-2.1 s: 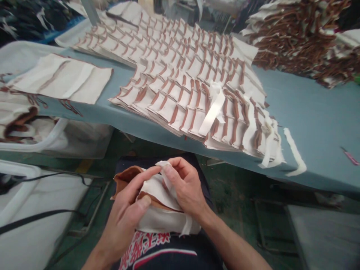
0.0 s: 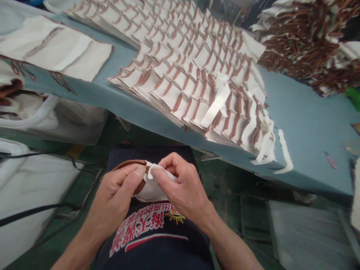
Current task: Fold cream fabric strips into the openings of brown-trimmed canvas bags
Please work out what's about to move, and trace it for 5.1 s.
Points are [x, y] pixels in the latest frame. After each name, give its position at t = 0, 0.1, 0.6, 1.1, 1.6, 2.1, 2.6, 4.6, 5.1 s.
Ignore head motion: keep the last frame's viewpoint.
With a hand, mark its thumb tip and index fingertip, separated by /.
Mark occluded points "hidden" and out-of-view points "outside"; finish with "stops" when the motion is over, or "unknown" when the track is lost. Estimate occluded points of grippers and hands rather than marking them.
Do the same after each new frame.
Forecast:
brown-trimmed canvas bag: [145, 184] [146, 184] [144, 181] [144, 181] [147, 182] [144, 185] [139, 178] [145, 184] [151, 190]
cream fabric strip: [160, 173] [161, 173] [162, 173] [162, 174] [171, 189] [173, 206] [155, 231] [166, 213] [174, 225]
left hand: [143, 169]/[144, 189] [145, 170]/[150, 181] [151, 174]/[153, 177] [145, 175]/[151, 180] [141, 179]/[145, 192] [142, 174]/[141, 192] [120, 177]/[132, 191] [128, 178]/[145, 162] [152, 186]/[149, 198]
right hand: [152, 169]/[159, 175] [152, 168]/[160, 175] [152, 168]/[159, 174] [148, 171]/[157, 175] [139, 182]/[158, 177] [150, 158]/[166, 175] [124, 194]/[132, 168] [145, 165]/[165, 175] [166, 173]/[177, 188]

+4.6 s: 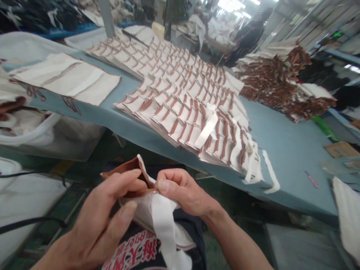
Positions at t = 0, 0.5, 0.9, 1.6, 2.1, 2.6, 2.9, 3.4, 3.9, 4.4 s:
brown-trimmed canvas bag: [147, 204] [152, 210] [153, 207] [161, 208] [164, 192] [179, 188] [148, 208] [150, 207] [131, 182] [137, 195]
cream fabric strip: [166, 232] [173, 244] [173, 245] [200, 221] hidden hidden hidden hidden hidden [170, 193]
left hand: [130, 198]/[147, 183] [155, 205]/[150, 218] [146, 180]/[140, 202] [164, 160]/[148, 190] [208, 200]/[206, 209] [163, 190]/[158, 204] [184, 223]/[183, 241] [176, 225]/[170, 238] [139, 190]/[134, 208] [110, 192]/[102, 201]
right hand: [152, 187]/[165, 195] [167, 194]/[175, 208] [168, 206]/[184, 216] [192, 165]/[196, 178] [204, 168]/[207, 181] [208, 179]/[209, 190] [190, 180]/[189, 186] [197, 190]/[194, 198] [135, 201]/[149, 205] [152, 167]/[147, 169]

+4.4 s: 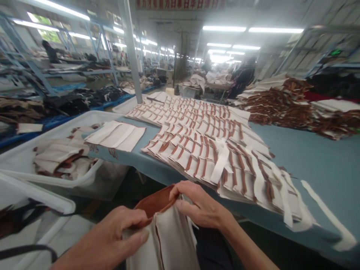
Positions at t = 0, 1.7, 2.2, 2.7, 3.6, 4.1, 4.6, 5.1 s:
brown-trimmed canvas bag: [163, 232] hidden [127, 190] [119, 172] [113, 178] [105, 172] [110, 170] [112, 163]
cream fabric strip: [192, 232] hidden hidden hidden hidden [77, 165] [91, 155] [87, 168]
cream fabric strip: [103, 132] [103, 132] [101, 141] [103, 143] [125, 122] [133, 117] [138, 113] [148, 113]
flat brown-trimmed canvas bag: [116, 136] [113, 135] [117, 141] [116, 143] [118, 146] [128, 145] [130, 145] [125, 139]
right hand: [174, 204]/[170, 205] [122, 151]/[123, 150] [136, 155]/[135, 156] [124, 149]/[127, 147] [116, 117]/[120, 122] [125, 111]/[126, 115] [133, 103]/[136, 107] [132, 108]/[143, 113]

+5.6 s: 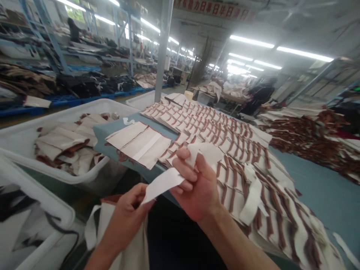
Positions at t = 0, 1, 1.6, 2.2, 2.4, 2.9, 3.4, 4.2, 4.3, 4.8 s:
brown-trimmed canvas bag: [124, 236] outside outside outside outside outside outside outside outside outside
cream fabric strip: [175, 174] outside outside outside outside outside [211, 261] outside outside outside
left hand: [153, 193]/[150, 200] outside [190, 269]/outside [195, 267]/outside [158, 264]/outside outside [183, 261]/[179, 260] outside outside outside
right hand: [192, 147]/[183, 160] [294, 265]/[259, 265] outside/[233, 267] outside [208, 241]/[202, 251] outside [205, 253]/[202, 263] outside outside outside

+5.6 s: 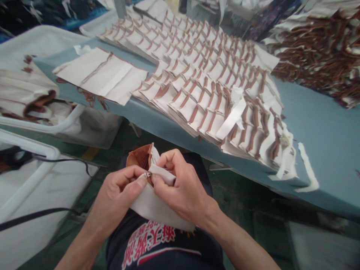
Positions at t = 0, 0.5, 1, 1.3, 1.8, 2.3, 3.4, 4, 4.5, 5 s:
brown-trimmed canvas bag: [152, 194] [151, 192] [154, 192] [156, 193] [152, 198] [146, 195] [141, 190] [139, 194] [138, 194] [139, 190]
cream fabric strip: [162, 174] [164, 177] [162, 178] [165, 174] [163, 178] [164, 184] [162, 185] [158, 186] [156, 184] [152, 185]
left hand: [148, 178]/[147, 187] [150, 182]/[149, 187] [151, 182]/[152, 190] [151, 180]/[150, 188] [152, 189]/[151, 202] [144, 187]/[144, 200] [145, 180]/[149, 191] unknown
right hand: [153, 178]/[159, 171] [152, 182]/[158, 172] [156, 177]/[156, 177] [155, 178]/[161, 173] [154, 180]/[161, 175] [157, 177]/[161, 187] [150, 181]/[156, 183] [142, 185]/[151, 187] stops

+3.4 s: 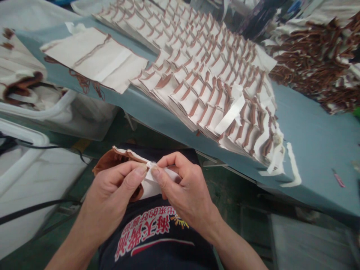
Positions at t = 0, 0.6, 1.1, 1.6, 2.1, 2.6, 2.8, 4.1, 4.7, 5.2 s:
brown-trimmed canvas bag: [141, 178] [138, 182] [137, 182] [137, 178] [130, 172] [140, 188] [141, 186] [156, 201] [151, 200] [157, 192]
cream fabric strip: [162, 174] [157, 174] [156, 173] [151, 174] [151, 183] [158, 198] [162, 200] [158, 223] [154, 222] [153, 214]
right hand: [150, 169]/[156, 172] [142, 172]/[150, 176] [141, 173]/[149, 176] [142, 171]/[150, 178] [145, 156]/[151, 174] [159, 218]/[164, 228] [181, 226]/[182, 227] [143, 188]/[163, 181] [154, 180]/[161, 179] [133, 157]/[160, 177]

